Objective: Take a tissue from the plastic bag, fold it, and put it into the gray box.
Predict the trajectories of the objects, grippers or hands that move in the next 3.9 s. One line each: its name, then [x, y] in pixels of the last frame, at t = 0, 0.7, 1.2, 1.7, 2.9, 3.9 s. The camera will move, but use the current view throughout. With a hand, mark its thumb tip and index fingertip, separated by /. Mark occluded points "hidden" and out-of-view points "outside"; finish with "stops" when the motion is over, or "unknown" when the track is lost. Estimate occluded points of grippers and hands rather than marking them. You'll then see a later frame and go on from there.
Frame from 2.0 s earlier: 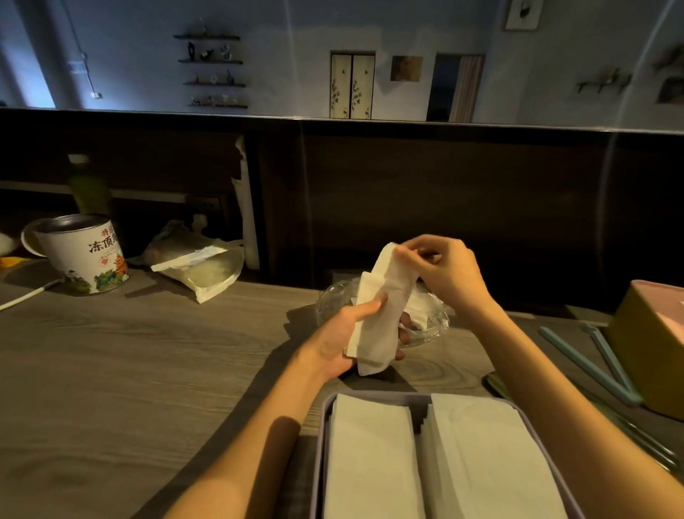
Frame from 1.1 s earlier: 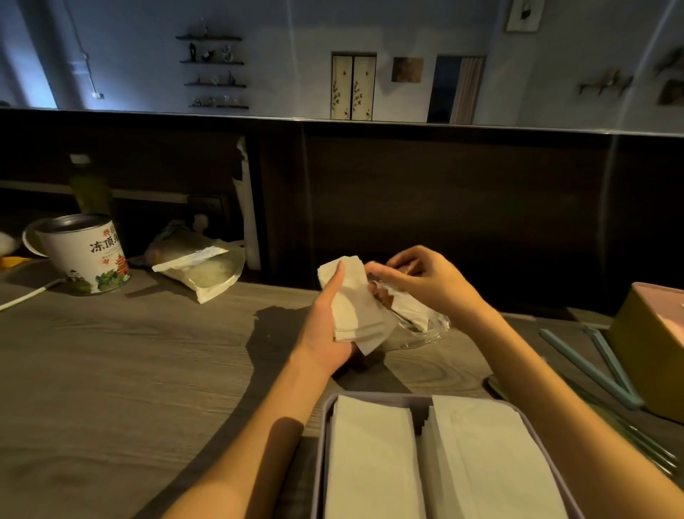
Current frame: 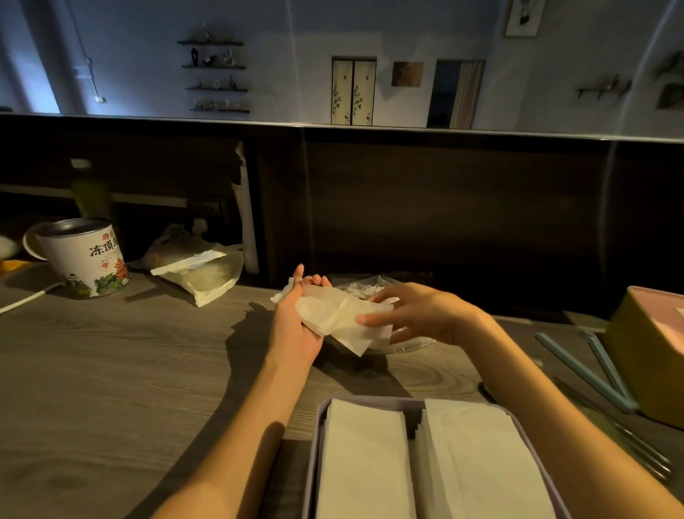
white folded tissues: [342, 317] [360, 311] [364, 323] [367, 330] [399, 340] [372, 439]
left hand: [306, 277]/[310, 266] [349, 287]/[366, 295] [341, 274]/[370, 290] [378, 294]/[386, 300] [403, 350]/[397, 334] [375, 518]/[343, 423]
right hand: [357, 320]/[363, 308] [367, 291]/[373, 289] [366, 301]/[375, 272] [376, 309]/[380, 298] [413, 358]/[420, 327] [384, 404]/[384, 376]

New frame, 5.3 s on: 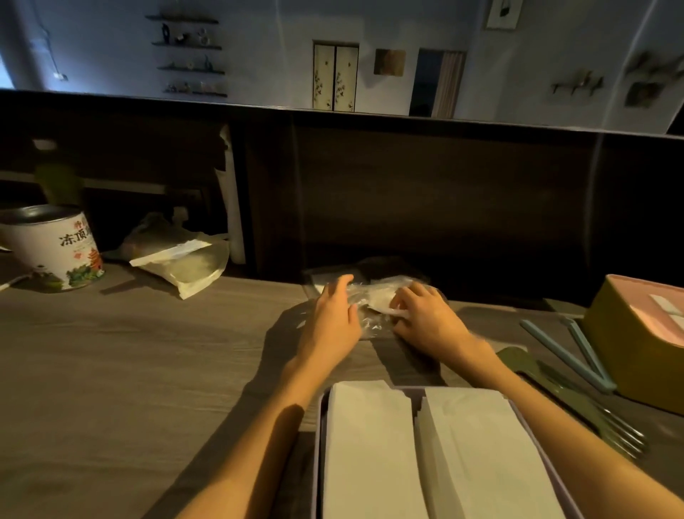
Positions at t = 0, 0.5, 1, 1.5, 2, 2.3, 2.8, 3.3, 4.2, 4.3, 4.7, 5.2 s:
white folded tissues: [385, 299] [367, 297] [364, 302] [397, 299] [406, 275] [405, 276] [381, 298] [326, 265] [384, 324] [385, 323] [373, 312] [361, 300]
clear plastic bag: [367, 303] [354, 296] [348, 291] [362, 293] [371, 305] [377, 318] [364, 326] [364, 319] [366, 295] stops
left hand: [355, 303]/[352, 272] [341, 318]/[334, 270] [332, 309]/[333, 269] [363, 309]/[367, 291] [377, 298]/[373, 281] [379, 295]/[375, 299] [374, 307]/[359, 295] [304, 248]/[305, 246] [350, 258]/[400, 286] [364, 265]/[403, 290] [388, 302]/[385, 288] [372, 289]/[364, 276]
right hand: [393, 323]/[393, 303] [376, 307]/[369, 277] [366, 320]/[347, 284] [383, 308]/[383, 295] [386, 287]/[383, 276] [387, 288]/[382, 278] [388, 300]/[383, 289] [403, 294]/[399, 288] [377, 299]/[364, 262] [376, 294]/[367, 261] [404, 283]/[393, 267] [401, 264]/[401, 264]

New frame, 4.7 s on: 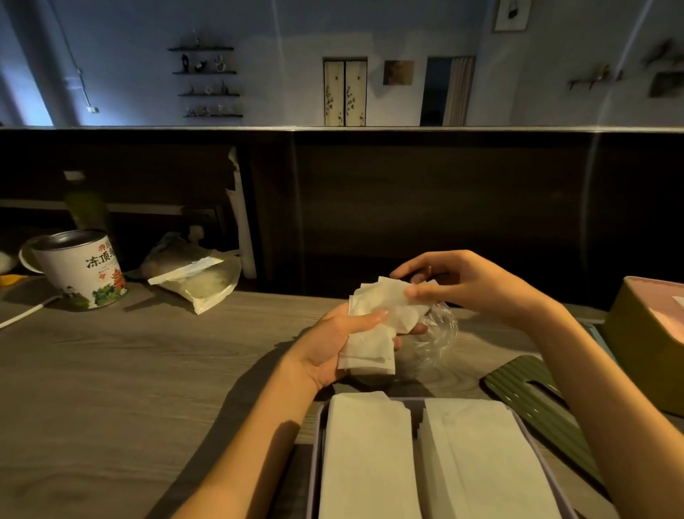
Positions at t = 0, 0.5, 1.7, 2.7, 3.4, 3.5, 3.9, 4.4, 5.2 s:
white folded tissues: [376, 323] [366, 311] [379, 329] [383, 323] [389, 316] [395, 309] [413, 347] [434, 338] outside
left hand: [390, 313]/[389, 298] [376, 299]/[368, 287] [360, 278]/[393, 291] [350, 274]/[387, 296] [396, 322]/[387, 302] [390, 317]/[384, 299] [393, 314]/[390, 318] [398, 326]/[402, 316] [442, 517]/[400, 425]
right hand: [406, 293]/[395, 277] [402, 274]/[403, 274] [384, 297]/[382, 282] [402, 295]/[396, 295] [399, 299]/[401, 292] [415, 306]/[416, 306] [408, 354]/[413, 316] [432, 332]/[433, 319] [436, 374]/[437, 362]

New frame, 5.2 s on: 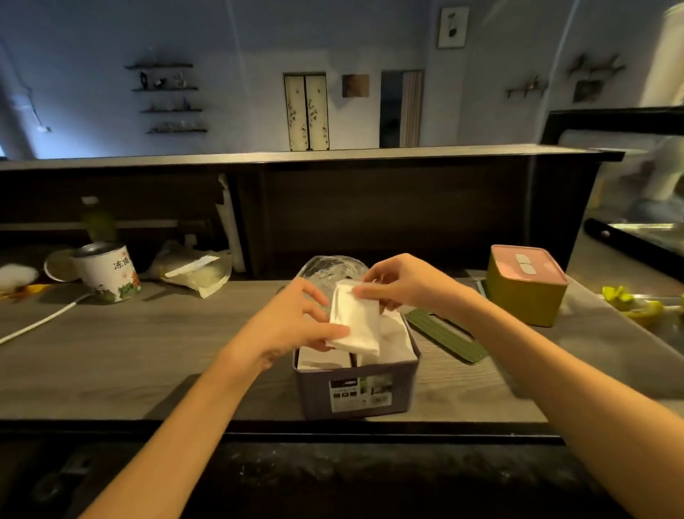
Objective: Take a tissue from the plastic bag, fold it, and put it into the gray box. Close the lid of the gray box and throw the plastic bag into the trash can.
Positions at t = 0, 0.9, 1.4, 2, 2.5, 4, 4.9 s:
white folded tissues: [356, 319] [322, 345] [326, 345] [321, 352] [321, 352] hidden hidden
gray box: [356, 372] [356, 372] [356, 372] [356, 372] [356, 372] [392, 367] [412, 285]
green slotted lid: [446, 335] [450, 336] [433, 326] [350, 251] [346, 320] [396, 330] [414, 261]
light blue sealing clip: [480, 287] [480, 287] [480, 287] [480, 287] [480, 287] [480, 287] [456, 271]
left hand: [349, 336]/[333, 309] [327, 354]/[336, 327] [331, 337]/[336, 318] [319, 245]/[316, 229] [323, 308]/[304, 291] [388, 307]/[390, 297] [342, 311]/[335, 297]
right hand: [353, 290]/[357, 289] [409, 311]/[420, 297] [433, 340]/[438, 310] [374, 264]/[363, 210] [369, 350]/[339, 268] [402, 351]/[398, 307] [458, 276]/[464, 256]

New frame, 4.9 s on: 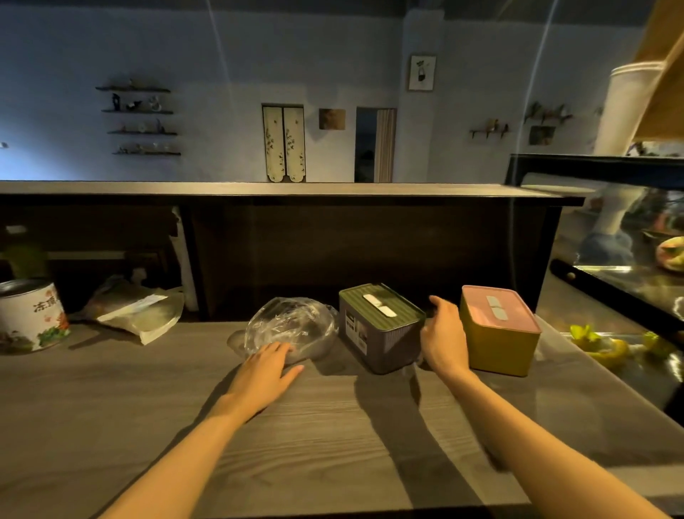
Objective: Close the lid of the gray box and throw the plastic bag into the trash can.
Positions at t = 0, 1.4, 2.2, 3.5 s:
clear plastic bag: [290, 329] [316, 463] outside outside
light blue sealing clip: [427, 315] [369, 425] [406, 428] outside
left hand: [304, 363]/[297, 345] [319, 415]/[316, 401] [357, 421]/[365, 402] outside
right hand: [429, 322]/[435, 300] [373, 420]/[377, 409] [400, 419]/[400, 399] outside

